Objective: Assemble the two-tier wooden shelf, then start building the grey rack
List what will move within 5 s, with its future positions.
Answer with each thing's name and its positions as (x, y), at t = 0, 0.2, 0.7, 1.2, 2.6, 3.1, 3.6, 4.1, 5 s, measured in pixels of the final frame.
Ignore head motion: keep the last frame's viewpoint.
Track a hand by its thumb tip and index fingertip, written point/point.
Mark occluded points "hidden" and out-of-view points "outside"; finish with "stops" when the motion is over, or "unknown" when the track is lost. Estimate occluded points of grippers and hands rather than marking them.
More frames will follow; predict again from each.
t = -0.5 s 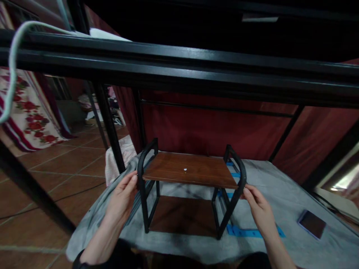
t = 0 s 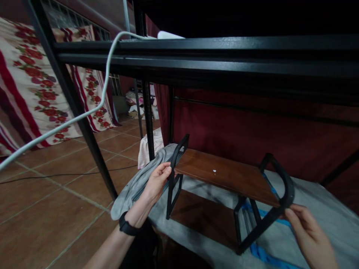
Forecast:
right hand: (284, 212)/(282, 209) (284, 213)/(283, 211) (286, 206)/(281, 214) (288, 201)/(285, 214) (291, 202)/(287, 217) (285, 199)/(289, 217) (295, 207)/(289, 212) (288, 207)/(281, 210) (285, 204)/(283, 215)

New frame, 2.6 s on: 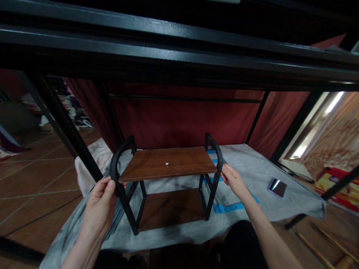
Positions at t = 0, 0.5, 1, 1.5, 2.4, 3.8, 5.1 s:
left hand: (118, 180)/(114, 179) (117, 181)/(113, 179) (118, 180)/(115, 177) (115, 181)/(112, 178) (112, 182)/(110, 179) (135, 235)/(139, 230) (137, 230)/(135, 231)
right hand: (222, 166)/(224, 178) (219, 166)/(224, 177) (224, 169)/(223, 173) (221, 171)/(219, 175) (220, 169)/(221, 178) (225, 169)/(227, 178) (212, 219)/(212, 221)

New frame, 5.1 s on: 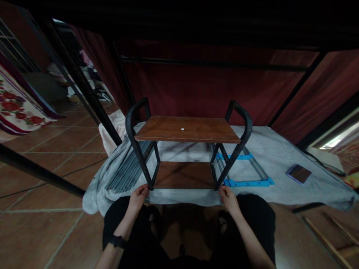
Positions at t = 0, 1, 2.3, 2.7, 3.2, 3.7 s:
two-tier wooden shelf with black frame: (185, 146) (193, 148) (188, 146) (188, 146) (190, 148) (195, 150)
left hand: (151, 186)/(150, 187) (152, 185)/(149, 192) (152, 187)/(150, 188) (152, 187)/(149, 189) (150, 176)/(147, 179) unknown

